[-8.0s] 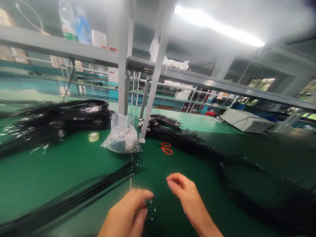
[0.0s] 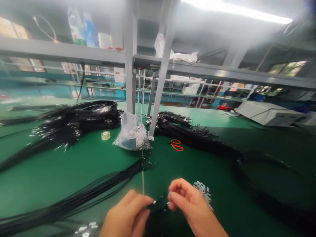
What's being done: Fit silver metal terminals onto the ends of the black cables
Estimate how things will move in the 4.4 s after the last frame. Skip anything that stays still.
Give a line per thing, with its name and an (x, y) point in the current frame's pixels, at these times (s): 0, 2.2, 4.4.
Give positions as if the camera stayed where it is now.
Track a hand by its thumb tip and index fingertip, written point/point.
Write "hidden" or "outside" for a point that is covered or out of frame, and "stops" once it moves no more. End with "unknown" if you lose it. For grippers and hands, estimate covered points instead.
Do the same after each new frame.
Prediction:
long curved bundle of black cables: (74, 201) (25, 220) (96, 187)

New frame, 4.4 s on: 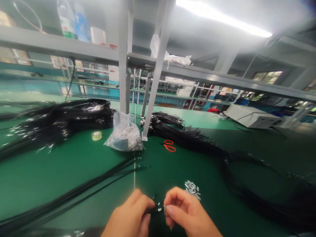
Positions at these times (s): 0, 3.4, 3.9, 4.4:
small bunch of black cables: hidden hidden (155, 209) (148, 213)
silver metal terminal: hidden hidden (164, 199) (153, 214)
right hand: (163, 204)/(165, 207) (183, 184)/(180, 184) (167, 198)/(167, 197) (152, 217)/(155, 212)

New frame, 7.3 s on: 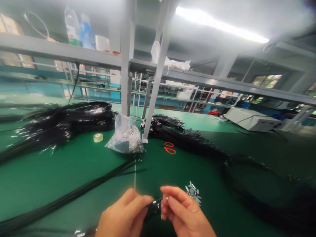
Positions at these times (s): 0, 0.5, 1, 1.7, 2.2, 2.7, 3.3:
small bunch of black cables: (153, 206) (150, 208) (146, 210) hidden hidden (153, 207) (153, 210)
silver metal terminal: (167, 197) (164, 197) (153, 212) hidden hidden hidden hidden
right hand: (167, 197)/(164, 191) (165, 198)/(166, 197) (150, 213)/(152, 211) (154, 215)/(152, 214) (185, 197)/(184, 198) (165, 192)/(166, 194) (163, 199)/(166, 202)

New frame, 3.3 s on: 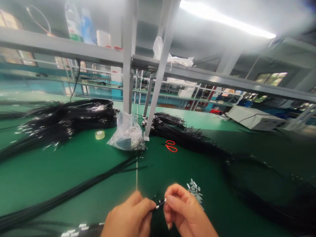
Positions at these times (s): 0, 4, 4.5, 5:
small bunch of black cables: (156, 207) (123, 220) stops
long curved bundle of black cables: (69, 196) (14, 219) (11, 221) (2, 223)
left hand: (143, 212)/(155, 210) (114, 185)/(111, 182) (115, 191)/(114, 188) (92, 185)/(98, 182)

